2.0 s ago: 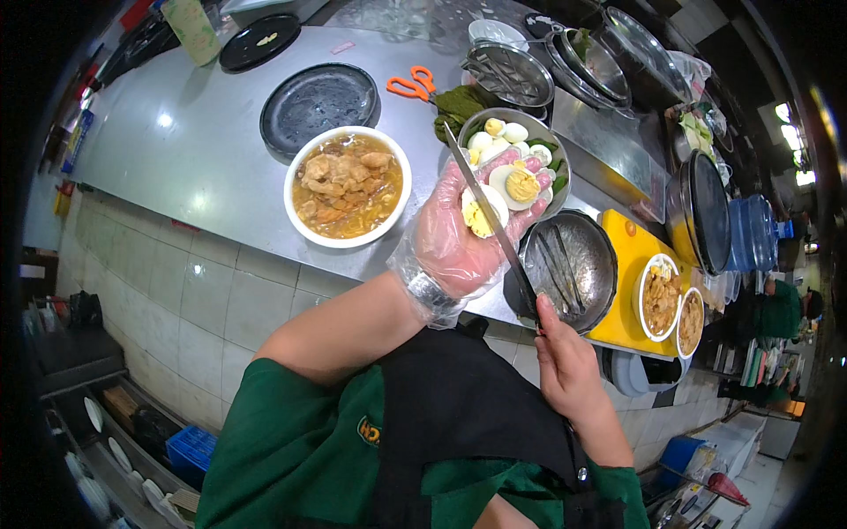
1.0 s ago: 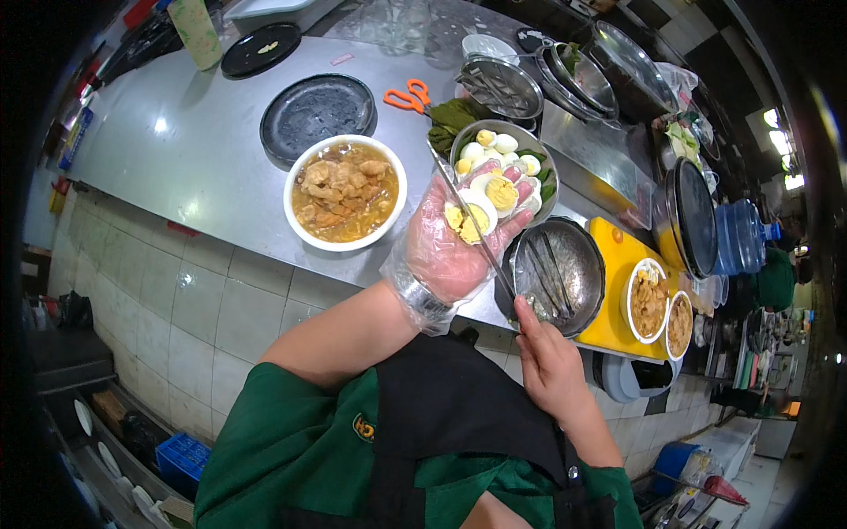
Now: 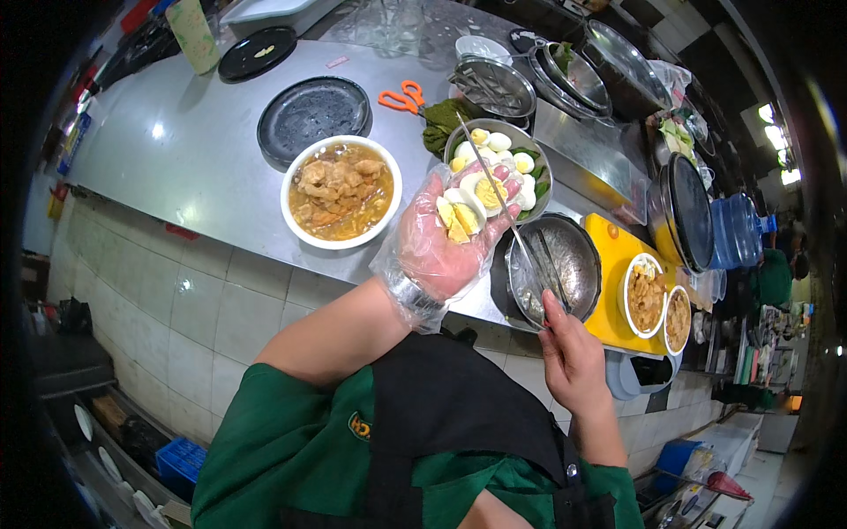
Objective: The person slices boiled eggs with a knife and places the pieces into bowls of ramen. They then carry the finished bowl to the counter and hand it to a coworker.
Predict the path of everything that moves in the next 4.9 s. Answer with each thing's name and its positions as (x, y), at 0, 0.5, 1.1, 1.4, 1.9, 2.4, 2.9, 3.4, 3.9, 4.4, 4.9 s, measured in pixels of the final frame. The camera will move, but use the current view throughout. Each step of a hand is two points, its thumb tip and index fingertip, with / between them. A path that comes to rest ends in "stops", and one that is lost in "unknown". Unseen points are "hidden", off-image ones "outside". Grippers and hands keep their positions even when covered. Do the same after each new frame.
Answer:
long kitchen knife with dark handle: (511, 222) (504, 237) (508, 243) (519, 249) (567, 209) (527, 193) (528, 228) stops
sliced boiled egg: (470, 206) (470, 220) (484, 231) (502, 242) (533, 265) (465, 311) (389, 315) (356, 296) (358, 334) (358, 326) (344, 335)
boiled egg wedge: hidden hidden hidden hidden hidden (453, 266) (418, 273) (396, 253) (377, 226) (376, 211) (376, 211)
boiled egg wedge: hidden hidden hidden hidden hidden (443, 286) (404, 290) (383, 274) (388, 309) (398, 300) (366, 238)
left hand: (434, 176)/(483, 162) (430, 184)/(486, 178) (440, 195)/(499, 190) (465, 212)/(517, 204) (502, 240)/(540, 223) (424, 292)/(472, 271) (347, 293)/(395, 278) (319, 274)/(357, 256) (325, 306)/(374, 294) (324, 295)/(363, 284) (320, 298)/(370, 294)
right hand: (539, 334)/(543, 293) (548, 339)/(543, 300) (555, 341)/(552, 303) (578, 343)/(576, 304) (618, 284)/(620, 248) (554, 261)/(551, 218) (428, 316)/(380, 285) (385, 287)/(356, 266) (380, 236)/(343, 231) (383, 334)/(335, 309) (354, 270)/(315, 234)

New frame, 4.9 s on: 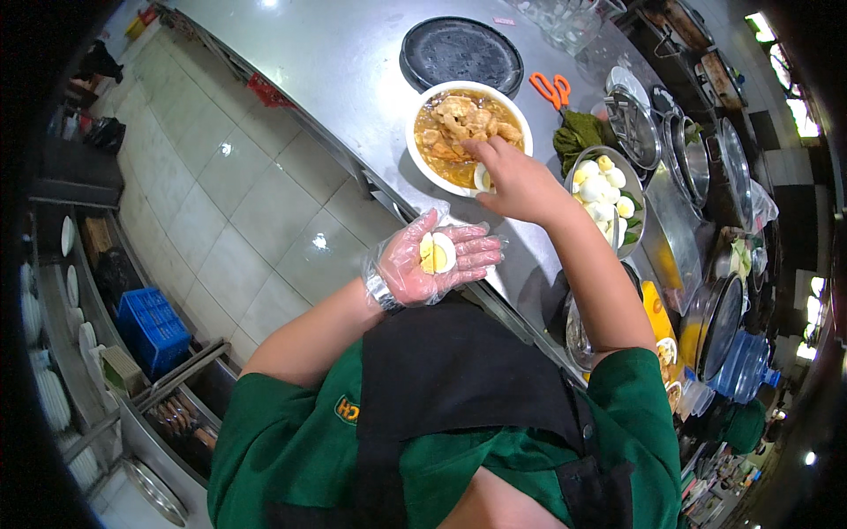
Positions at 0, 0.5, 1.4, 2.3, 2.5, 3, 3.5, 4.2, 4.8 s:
sliced boiled egg: (437, 254) (437, 243) (412, 239) (424, 202) (413, 182) (380, 139) (353, 127) (411, 130) (433, 130)
boiled egg wedge: (483, 177) (491, 158) (491, 158) (491, 158) (491, 158) (491, 158) (491, 158) (491, 158) hidden
left hand: (434, 206)/(485, 230) (430, 190)/(470, 200) (409, 181)/(465, 206) (441, 134)/(481, 154) (443, 122)/(487, 132) (422, 82)/(430, 96) (452, 96)/(456, 116) (545, 129)/(528, 130) (575, 165)/(588, 140)
right hand: (484, 199)/(468, 145) (450, 261)/(432, 198) (461, 224)/(465, 157) (443, 214)/(440, 172) (468, 178)/(482, 111) (601, 220)/(601, 208) (616, 295)/(614, 285) (678, 336)/(680, 330) (668, 302)/(684, 284)

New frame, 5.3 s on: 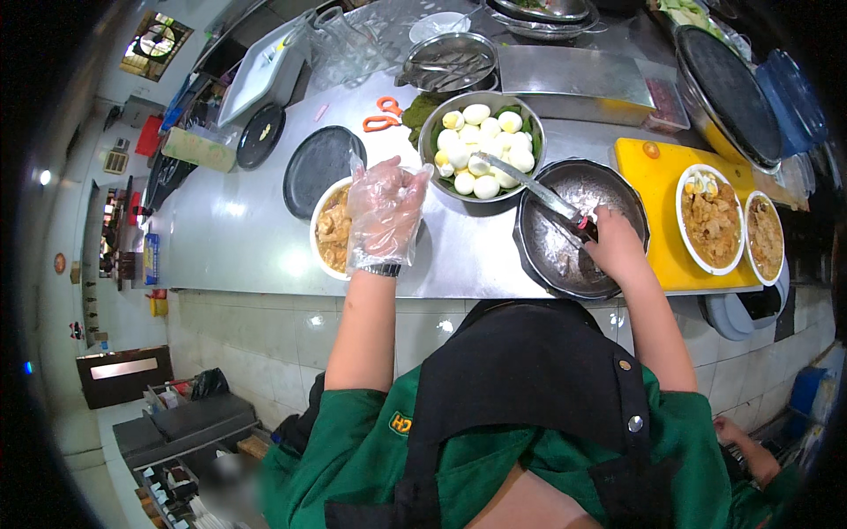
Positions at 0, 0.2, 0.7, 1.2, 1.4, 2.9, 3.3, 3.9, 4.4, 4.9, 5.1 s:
long kitchen knife with dark handle: (543, 193) (543, 192) (607, 161) (615, 166) (604, 165) (587, 161) (624, 200) (610, 182) (617, 177) (539, 234) (532, 242)
sliced boiled egg: hidden hidden hidden hidden hidden hidden hidden (473, 154) (537, 217) (478, 238) (478, 248)
left hand: (420, 190)/(413, 172) (425, 153)/(417, 151) (446, 127)/(447, 122) (512, 118)/(510, 97) (531, 120)/(514, 101) (486, 138)/(472, 139) (469, 160)/(467, 147) (480, 167)/(475, 148) (498, 218)/(535, 189) (444, 223)/(460, 214) (440, 234)/(461, 229)
right hand: (593, 244)/(600, 219) (594, 245)/(603, 224) (627, 231)/(634, 218) (646, 250)/(643, 234) (650, 251)/(650, 234) (639, 248)/(639, 230) (650, 271)/(649, 253) (646, 284)/(643, 263) (635, 286)/(631, 263) (613, 317)/(606, 285) (611, 325)/(594, 290)

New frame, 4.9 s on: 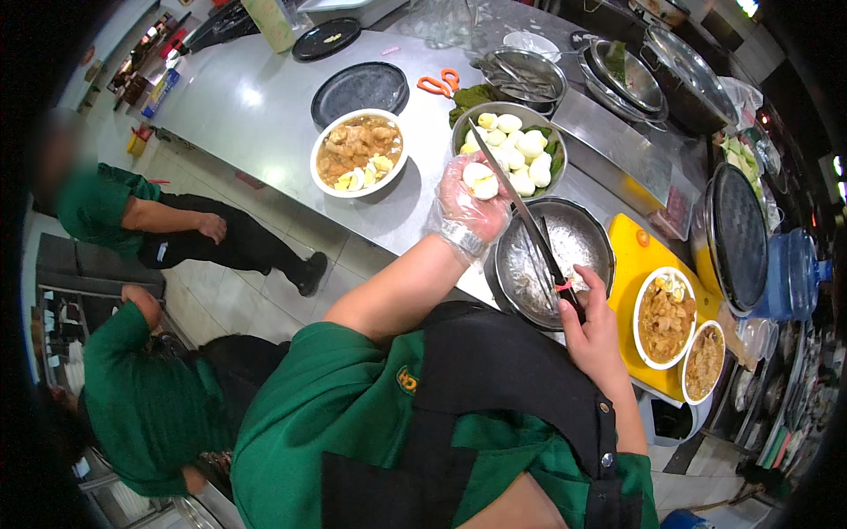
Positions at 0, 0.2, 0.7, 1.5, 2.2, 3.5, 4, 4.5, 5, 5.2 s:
long kitchen knife with dark handle: (525, 218) (519, 221) (525, 246) (547, 264) (552, 272) (565, 273) (558, 276) (560, 279) (563, 276) (577, 270)
sliced boiled egg: (480, 181) (477, 187) (488, 204) (512, 224) (523, 226) (554, 231) stops
left hand: (460, 155)/(478, 154) (453, 159)/(473, 163) (465, 178)/(481, 185) (480, 194)/(512, 197) (474, 195)/(526, 170) (507, 182)/(576, 164) (517, 189)/(571, 167) (522, 199)/(568, 176) stops
right hand: (564, 303)/(570, 273) (560, 308)/(561, 265) (570, 332)/(565, 294) (587, 348)/(586, 312) (590, 349)/(587, 311) (613, 360)/(608, 322) (602, 360)/(600, 319) (603, 362)/(602, 322) (607, 363)/(607, 325) (613, 360)/(616, 323)

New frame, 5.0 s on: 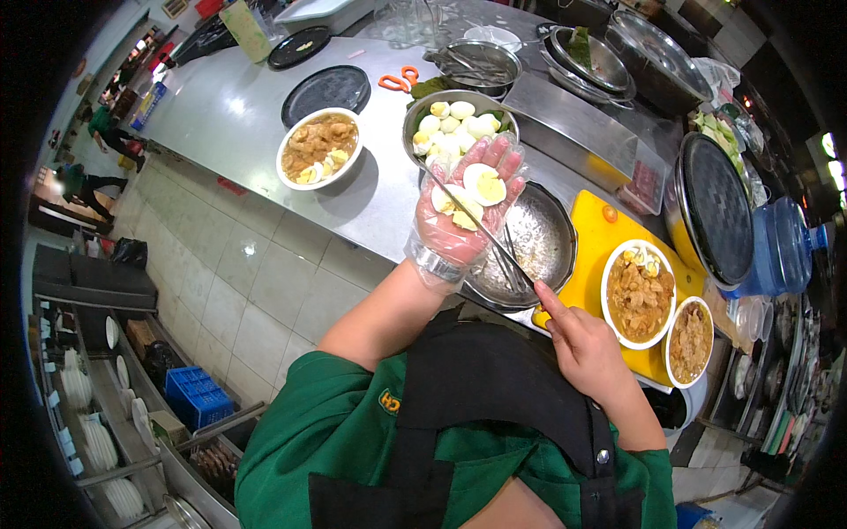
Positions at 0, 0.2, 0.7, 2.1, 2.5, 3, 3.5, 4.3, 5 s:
long kitchen knife with dark handle: (487, 235) (500, 228) (514, 220) (484, 208) (459, 188) (450, 180) (480, 137) (519, 142) (519, 142)
sliced boiled egg: (470, 196) (470, 196) (474, 200) (442, 186) (417, 163) (412, 156) (407, 153) (564, 236) (685, 331)
boiled egg wedge: hidden hidden hidden hidden hidden hidden (421, 135) (605, 245) (719, 346)
boiled egg wedge: hidden hidden hidden hidden hidden hidden (411, 151) (573, 239) (690, 333)
left hand: (436, 161)/(485, 136) (437, 161)/(486, 137) (442, 167)/(490, 148) (415, 157)/(458, 140) (394, 138)/(431, 125) (393, 130)/(424, 119) (388, 126)/(429, 118) (568, 191)/(598, 219) (695, 290)/(703, 306)
right hand: (550, 329)/(539, 283) (556, 325)/(548, 280) (571, 319)/(561, 275) (533, 286)/(524, 242) (494, 256)/(489, 216) (479, 241)/(476, 206) (492, 186)/(489, 151) (586, 262)/(595, 220) (688, 355)/(700, 323)

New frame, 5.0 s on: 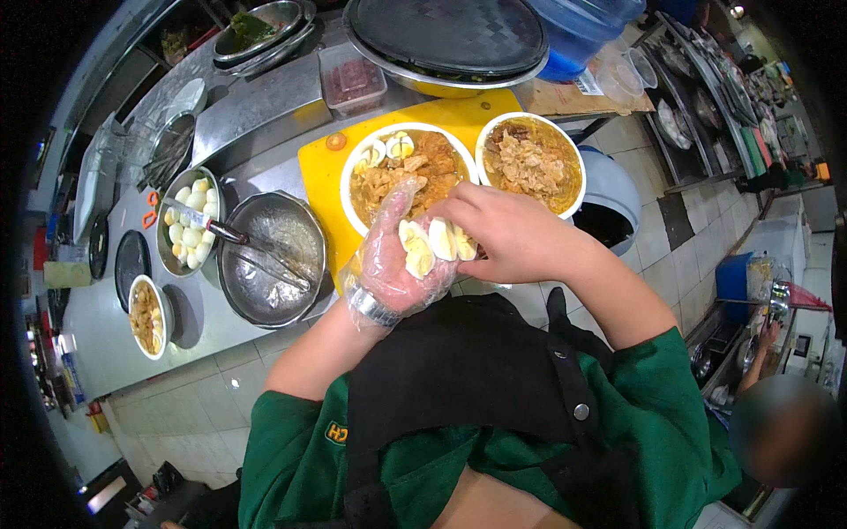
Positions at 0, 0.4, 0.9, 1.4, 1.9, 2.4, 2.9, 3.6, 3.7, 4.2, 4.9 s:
sliced boiled egg: (431, 245) (451, 240) (501, 213) (553, 200) (537, 214) (516, 221) (569, 214) (544, 223) (539, 222) (534, 208) (580, 199)
boiled egg wedge: (463, 242) (488, 238) (554, 180) (589, 150) (584, 130) (582, 138) stops
boiled egg wedge: (442, 239) (463, 237) (520, 205) (570, 191) (557, 202) (536, 206) (599, 202) (593, 135) (580, 130) (583, 137) (583, 137)
left hand: (391, 198)/(440, 189) (421, 182)/(476, 197) (475, 157)/(536, 170) (530, 157)/(579, 165) (509, 165)/(558, 168) (483, 171)/(533, 166) (573, 184)/(577, 164) (516, 165)/(582, 176) (508, 162)/(574, 174) (504, 148)/(573, 158) (550, 150)/(580, 150)
right hand: (463, 266)/(440, 219) (489, 260)/(470, 215) (546, 206)/(532, 158) (584, 175)/(569, 146) (579, 146)/(566, 123) (582, 137)/(583, 115) (608, 221)/(585, 185) (589, 160)/(579, 120) (572, 147)/(567, 112) (602, 145)/(598, 123) (590, 226)/(582, 160)

